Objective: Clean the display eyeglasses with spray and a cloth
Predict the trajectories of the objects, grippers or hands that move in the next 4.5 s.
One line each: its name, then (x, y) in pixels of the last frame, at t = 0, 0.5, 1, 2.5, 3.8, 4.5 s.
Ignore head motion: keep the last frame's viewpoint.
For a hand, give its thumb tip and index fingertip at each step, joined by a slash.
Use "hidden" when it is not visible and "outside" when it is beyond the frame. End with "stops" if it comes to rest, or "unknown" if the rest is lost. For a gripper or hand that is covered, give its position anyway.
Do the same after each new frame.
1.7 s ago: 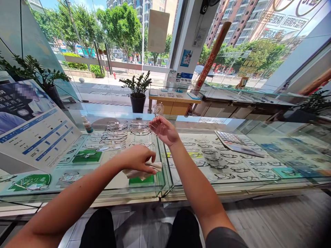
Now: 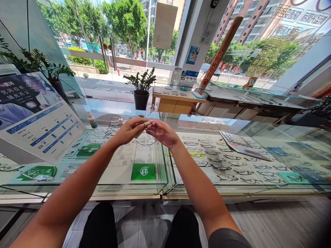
thin-framed clear eyeglasses: (149, 123) (149, 125) (148, 129) (150, 122) (153, 118) (155, 118)
beige cleaning cloth: (144, 125) (145, 125) (144, 127) (134, 131) (146, 138) (147, 138)
left hand: (147, 125)/(150, 124) (147, 125)/(150, 124) (147, 126)/(147, 127) (144, 118)/(139, 120) (147, 123)/(144, 126) (146, 125)/(144, 129)

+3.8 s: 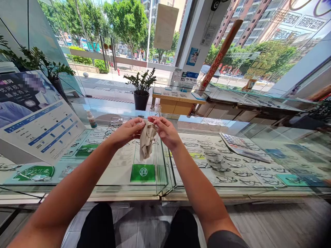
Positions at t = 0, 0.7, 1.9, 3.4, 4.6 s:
thin-framed clear eyeglasses: (154, 118) (156, 119) (154, 126) (152, 128) (152, 129)
left hand: (147, 123)/(144, 126) (147, 125)/(144, 130) (156, 136)/(153, 136) (155, 133)/(154, 135) (156, 131)/(153, 132)

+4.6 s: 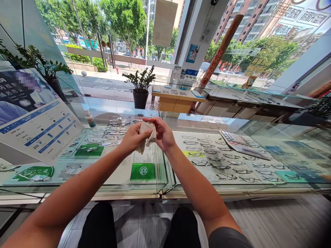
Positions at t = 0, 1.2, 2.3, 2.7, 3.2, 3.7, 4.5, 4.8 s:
thin-framed clear eyeglasses: (152, 127) (145, 123) (147, 124) (155, 119) (146, 124) stops
beige cleaning cloth: (146, 135) (141, 133) (143, 135) (143, 129) (140, 128) stops
left hand: (155, 129)/(153, 131) (144, 116)/(145, 124) (149, 121)/(152, 126) (141, 114)/(143, 124) (139, 113)/(143, 123) (140, 114)/(146, 118) (143, 118)/(145, 120) (145, 122)/(143, 122)
right hand: (155, 118)/(151, 122) (151, 121)/(143, 121) (149, 122)/(151, 124) (157, 117)/(159, 119) (150, 124)/(151, 127) (148, 127)/(148, 130) stops

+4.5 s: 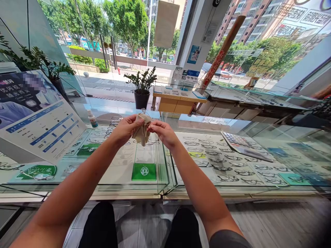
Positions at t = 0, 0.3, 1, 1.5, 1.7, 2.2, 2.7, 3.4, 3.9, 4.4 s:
left hand: (145, 119)/(147, 120) (147, 122)/(145, 122) (147, 120)/(150, 120) (148, 123)/(147, 124) (150, 127)/(147, 123) (148, 122)/(147, 124) (151, 126)/(147, 124) (144, 118)/(146, 123) (148, 120)/(145, 124) (148, 127)/(148, 121)
right hand: (150, 126)/(149, 129) (149, 128)/(149, 130) (150, 127)/(150, 129) (148, 128)/(148, 129) (148, 128)/(148, 130) (148, 129)/(147, 129) (148, 131)/(145, 130) (149, 128)/(148, 132) (145, 132)/(144, 135) (149, 128)/(148, 132)

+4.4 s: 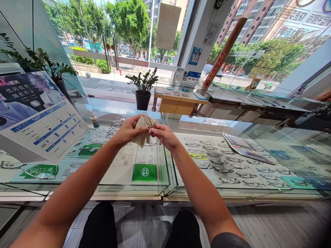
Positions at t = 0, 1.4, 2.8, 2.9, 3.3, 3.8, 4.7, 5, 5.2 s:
thin-framed clear eyeglasses: (147, 125) (148, 126) (147, 121) (145, 118) (143, 114) (146, 117) (149, 114) stops
beige cleaning cloth: (143, 131) (141, 131) (134, 124) (130, 122) (121, 119) (126, 122) (129, 121) stops
left hand: (150, 128)/(150, 122) (139, 113)/(143, 120) (151, 127)/(144, 109) (148, 122)/(137, 106) (137, 114)/(122, 103) (143, 117)/(127, 105) (144, 117)/(133, 105) (144, 117)/(133, 107) (144, 117)/(133, 108)
right hand: (151, 129)/(149, 133) (155, 126)/(153, 130) (166, 118)/(160, 121) (172, 118)/(165, 118) (157, 130)/(159, 117) (155, 126)/(167, 112) (158, 120)/(164, 111) stops

